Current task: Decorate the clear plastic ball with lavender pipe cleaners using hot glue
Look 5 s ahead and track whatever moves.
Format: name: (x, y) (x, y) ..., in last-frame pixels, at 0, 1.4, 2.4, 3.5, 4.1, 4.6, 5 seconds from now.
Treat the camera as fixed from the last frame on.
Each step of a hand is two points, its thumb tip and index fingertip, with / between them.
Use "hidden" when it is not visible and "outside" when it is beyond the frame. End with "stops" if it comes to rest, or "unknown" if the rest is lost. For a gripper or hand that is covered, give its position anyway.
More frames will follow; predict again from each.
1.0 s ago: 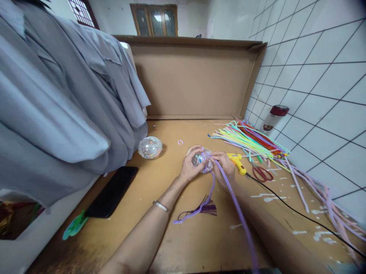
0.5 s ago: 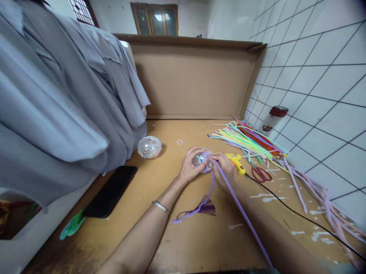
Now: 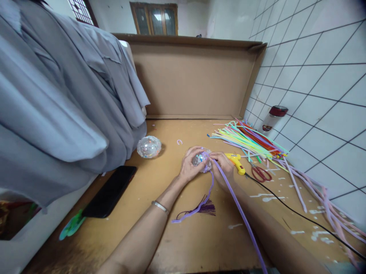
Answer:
long lavender pipe cleaner: (237, 202) (247, 200) (256, 196) (210, 208) (212, 209) (228, 204) (226, 204)

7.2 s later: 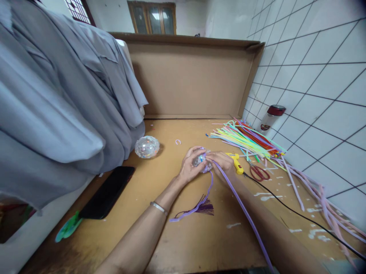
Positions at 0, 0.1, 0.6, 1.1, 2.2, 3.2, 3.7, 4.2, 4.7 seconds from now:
long lavender pipe cleaner: (240, 203) (240, 203) (242, 203) (247, 197) (249, 198) (247, 198) (236, 201) (239, 202) (232, 199)
left hand: (206, 162)/(206, 152) (206, 162)/(206, 152) (206, 162)/(206, 153) (211, 175)/(206, 152) (209, 170)/(202, 150) stops

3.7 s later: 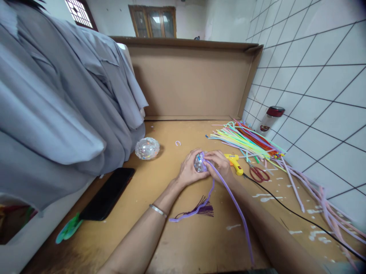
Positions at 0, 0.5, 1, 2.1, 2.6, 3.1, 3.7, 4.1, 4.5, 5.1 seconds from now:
long lavender pipe cleaner: (235, 202) (238, 203) (231, 200) (226, 202) stops
yellow hot glue gun: (234, 162) (234, 162) (234, 162) (234, 162) (230, 158) (230, 145) (224, 146) stops
left hand: (209, 172)/(203, 152) (208, 171)/(201, 150) (208, 170)/(201, 150) (204, 165)/(196, 148) (205, 167)/(199, 150) stops
right hand: (205, 162)/(202, 160) (205, 161)/(202, 160) (209, 159)/(205, 158) (222, 157)/(222, 154) (227, 161)/(235, 161) (228, 151)/(235, 147) (223, 152)/(227, 150) stops

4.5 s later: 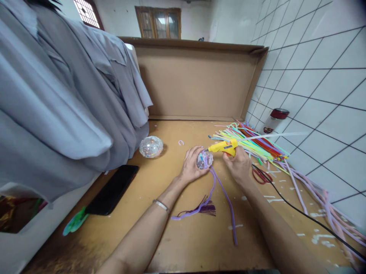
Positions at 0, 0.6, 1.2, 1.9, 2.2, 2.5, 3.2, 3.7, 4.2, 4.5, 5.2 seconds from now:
clear faceted plastic ball with lavender trim: (205, 159) (205, 159) (205, 160) (204, 160) (205, 159) (205, 159) (202, 157) (199, 154) (198, 154) (199, 155) (205, 159)
long lavender pipe cleaner: (230, 201) (230, 201) (230, 201) (230, 201) (230, 201) (230, 201) (230, 201) (230, 201) (231, 199) (235, 192) (250, 164)
yellow hot glue gun: (226, 146) (226, 146) (227, 146) (226, 146) (227, 146) (227, 146) (234, 155) (239, 160) stops
left hand: (209, 168)/(205, 150) (209, 168)/(205, 150) (209, 168)/(205, 150) (209, 168)/(205, 150) (209, 168)/(205, 150) (209, 168)/(204, 150) (207, 165)/(200, 148) (203, 161)/(195, 145) (204, 161)/(196, 145) (204, 162)/(196, 146) (210, 169)/(204, 149)
right hand: (227, 152)/(230, 151) (226, 152)/(229, 152) (227, 152)/(230, 151) (226, 152)/(229, 151) (227, 152)/(229, 151) (227, 153)/(230, 150) (234, 156)/(235, 154) (210, 168)/(208, 169) (214, 163)/(212, 164) (214, 170)/(214, 170) (223, 150)/(219, 149)

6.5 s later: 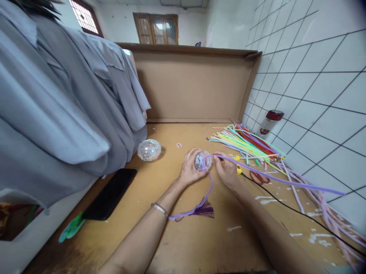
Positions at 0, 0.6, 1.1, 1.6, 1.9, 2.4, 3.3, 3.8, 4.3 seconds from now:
long lavender pipe cleaner: (272, 178) (232, 207) (230, 205) (226, 209) (222, 210) (230, 210) stops
right hand: (216, 157)/(212, 156) (212, 163)/(206, 161) stops

